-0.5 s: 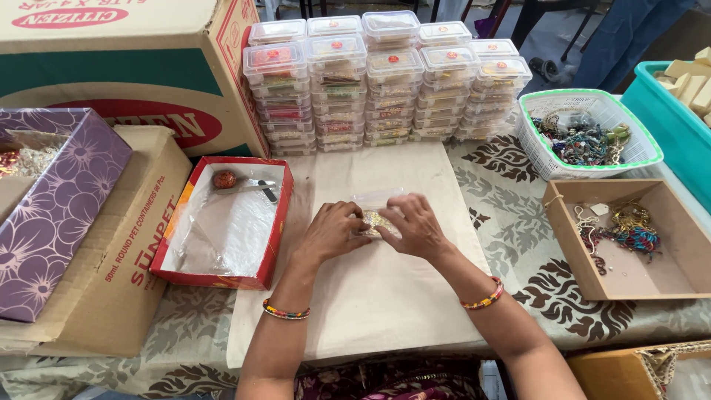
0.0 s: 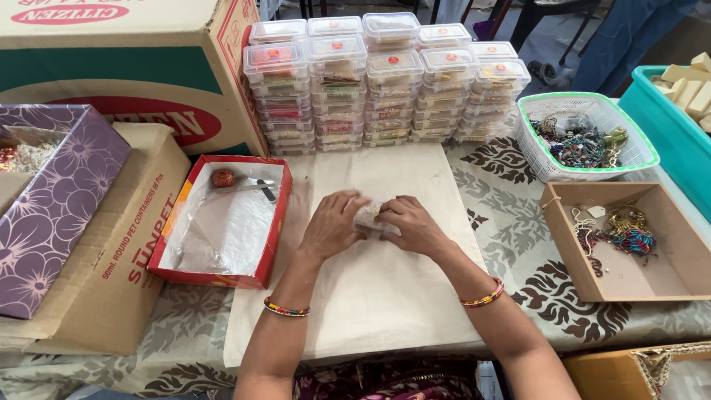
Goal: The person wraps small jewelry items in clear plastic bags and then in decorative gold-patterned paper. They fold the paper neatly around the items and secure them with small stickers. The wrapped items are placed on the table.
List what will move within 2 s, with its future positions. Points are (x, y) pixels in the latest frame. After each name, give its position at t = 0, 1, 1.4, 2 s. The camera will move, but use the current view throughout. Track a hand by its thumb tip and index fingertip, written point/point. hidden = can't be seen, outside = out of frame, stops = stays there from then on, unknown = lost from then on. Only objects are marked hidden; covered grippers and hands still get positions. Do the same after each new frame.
left hand: (364, 230)/(364, 206) (364, 222)/(358, 196) (359, 211)/(357, 190) (360, 211)/(360, 202)
right hand: (381, 239)/(377, 219) (387, 219)/(392, 183) (386, 214)/(390, 181) (387, 214)/(385, 198)

